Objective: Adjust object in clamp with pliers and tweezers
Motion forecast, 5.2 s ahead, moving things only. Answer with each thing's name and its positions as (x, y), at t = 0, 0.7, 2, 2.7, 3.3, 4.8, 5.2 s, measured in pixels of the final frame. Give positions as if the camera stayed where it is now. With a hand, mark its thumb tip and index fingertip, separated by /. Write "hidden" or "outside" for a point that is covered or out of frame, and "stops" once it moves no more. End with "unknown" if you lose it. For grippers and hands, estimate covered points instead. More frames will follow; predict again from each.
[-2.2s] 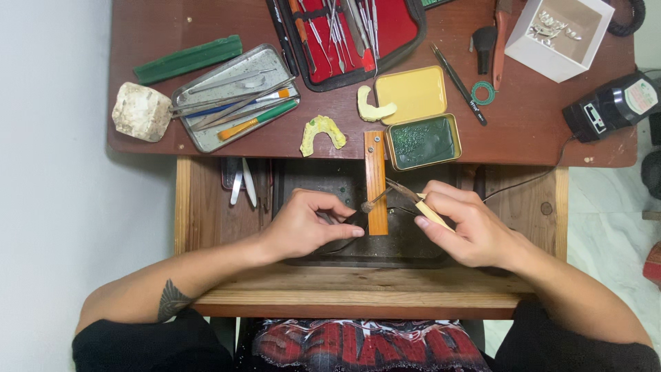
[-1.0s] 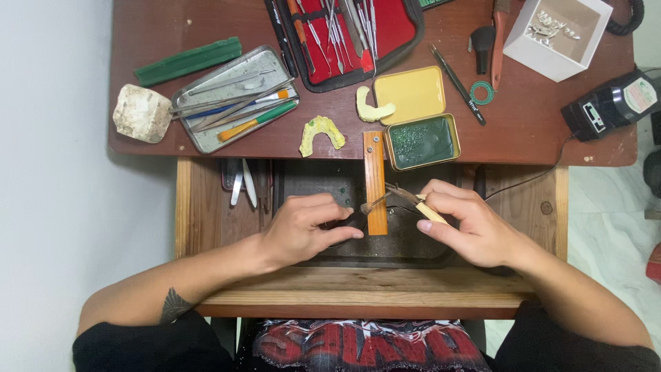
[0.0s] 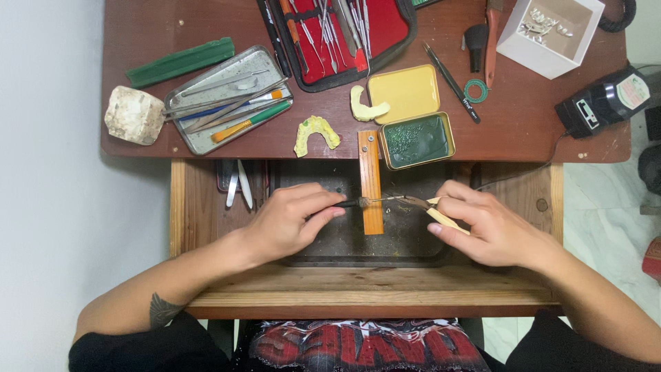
left hand: (340, 208)/(348, 203) (340, 206)/(338, 193) (332, 205)/(321, 201) (336, 204)/(330, 194) (334, 204)/(336, 196) (342, 214)/(324, 212) (345, 215)/(339, 202)
right hand: (432, 226)/(453, 230) (438, 210)/(458, 206) (454, 217)/(475, 203) (436, 221)/(452, 213) (429, 220)/(446, 214) (448, 225)/(455, 200) (451, 237)/(453, 208)

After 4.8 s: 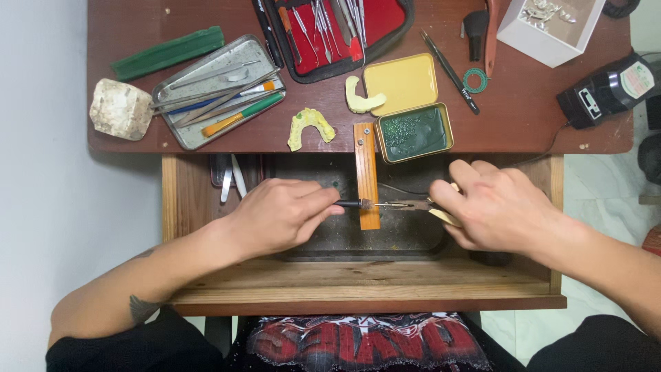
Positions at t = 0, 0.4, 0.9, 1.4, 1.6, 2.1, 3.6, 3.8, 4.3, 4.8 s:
black corded wax pen: (354, 204) (356, 205) (356, 204) (355, 205) (345, 195) (349, 200) (352, 191) (355, 193) (355, 194) (351, 189)
cream-handled pliers: (432, 206) (434, 209) (436, 208) (442, 206) (452, 195) (499, 143) (498, 141) (435, 192) (418, 192) (484, 133)
small metal pen tip: hidden hidden hidden hidden (418, 194) (469, 130) (461, 119) stops
left hand: (338, 210)/(320, 209) (341, 212)/(335, 198) (341, 211)/(334, 200) (337, 212)/(327, 211) (328, 203)/(327, 198) (338, 215)/(348, 207) (344, 201)/(363, 191) (346, 203)/(369, 197) (344, 205)/(369, 200) (341, 202)/(367, 193)
right hand: (447, 219)/(453, 195) (449, 231)/(451, 202) (451, 222)/(456, 199) (458, 215)/(461, 193) (465, 208)/(475, 186) (506, 168)/(525, 136) (503, 175)/(504, 141) (445, 218)/(421, 175) (437, 215)/(399, 171) (474, 163)/(479, 116)

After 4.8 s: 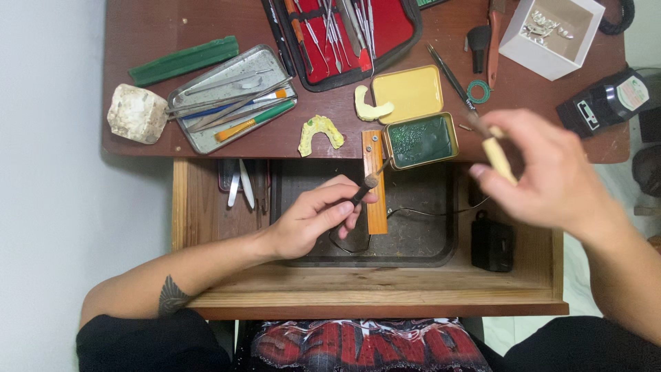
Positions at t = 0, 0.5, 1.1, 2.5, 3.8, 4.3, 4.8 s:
black corded wax pen: (360, 193) (375, 173) (404, 206) (398, 230) (392, 242) (388, 252) (386, 251)
cream-handled pliers: (490, 141) (513, 101) (515, 96) stops
left hand: (351, 205)/(375, 197) (378, 198)/(394, 183) (403, 233)/(402, 227) (386, 245)/(396, 227) (380, 243)/(400, 233) (374, 250)/(400, 249) (371, 247)/(396, 246)
right hand: (479, 169)/(484, 125) (504, 119)/(532, 95) (505, 107)/(534, 100) (482, 216)/(482, 179) (435, 258)/(435, 242) (423, 274)/(425, 254) (447, 254)/(444, 227)

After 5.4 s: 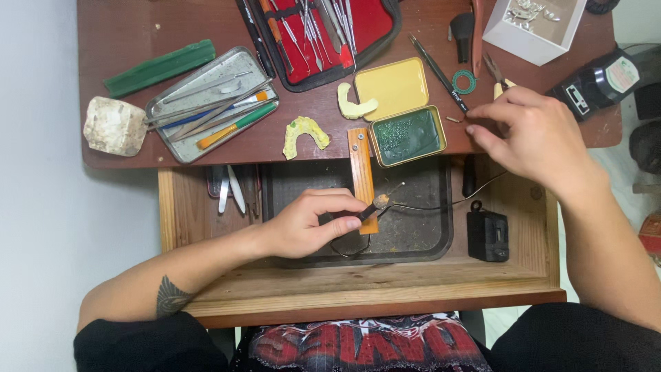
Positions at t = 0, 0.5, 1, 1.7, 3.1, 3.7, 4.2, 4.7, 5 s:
black corded wax pen: (370, 211) (370, 210) (368, 211) (368, 210) (361, 223) (355, 211) (354, 214) (358, 235) (359, 244)
small metal pen tip: (453, 120) (453, 119) (481, 131) (452, 122) (446, 122) stops
left hand: (358, 222)/(371, 213) (357, 222)/(368, 212) (356, 224)/(366, 212) (356, 223)/(367, 213) (356, 230)/(364, 226) (354, 227)/(363, 210) (351, 231)/(368, 215) (352, 239)/(373, 229) (353, 242)/(373, 236)
right hand: (475, 129)/(474, 114) (468, 126)/(467, 118) (483, 131)/(493, 121) (461, 126)/(461, 119) stops

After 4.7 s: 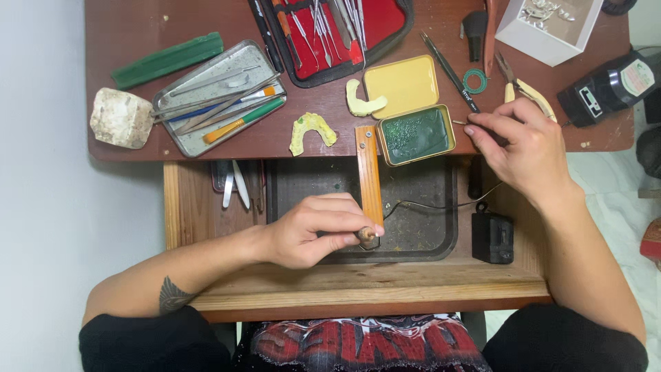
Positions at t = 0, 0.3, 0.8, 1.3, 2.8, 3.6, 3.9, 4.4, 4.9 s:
black corded wax pen: (365, 235) (365, 243) (366, 245) (368, 224) (367, 221) (368, 223) (368, 223) (367, 225) (364, 230)
black Vetus tweezers: (451, 73) (451, 73) (451, 73) (448, 71) (532, 256) (531, 258) (530, 257) (518, 280) (517, 256)
left hand: (358, 239)/(380, 229) (360, 241)/(380, 236) (357, 239)/(381, 239) (358, 222)/(378, 217) (353, 212)/(373, 207) (353, 212)/(374, 209) (354, 215)/(374, 211) (355, 218)/(374, 212) (351, 214)/(372, 213)
right hand: (472, 126)/(472, 116) (470, 127)/(472, 116) (471, 126)/(472, 116) (448, 85)/(460, 69) (501, 266)/(500, 248) (494, 264)/(494, 248) (498, 266)/(498, 251) (492, 287)/(491, 271) (496, 268)/(495, 246)

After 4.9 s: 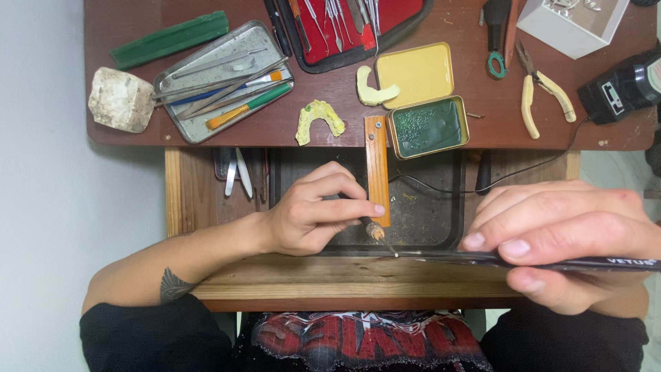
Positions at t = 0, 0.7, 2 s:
black Vetus tweezers: (537, 262) (537, 264) (551, 65)
right hand: (512, 274)/(513, 251) (497, 276)/(500, 259) (513, 42)/(520, 42)

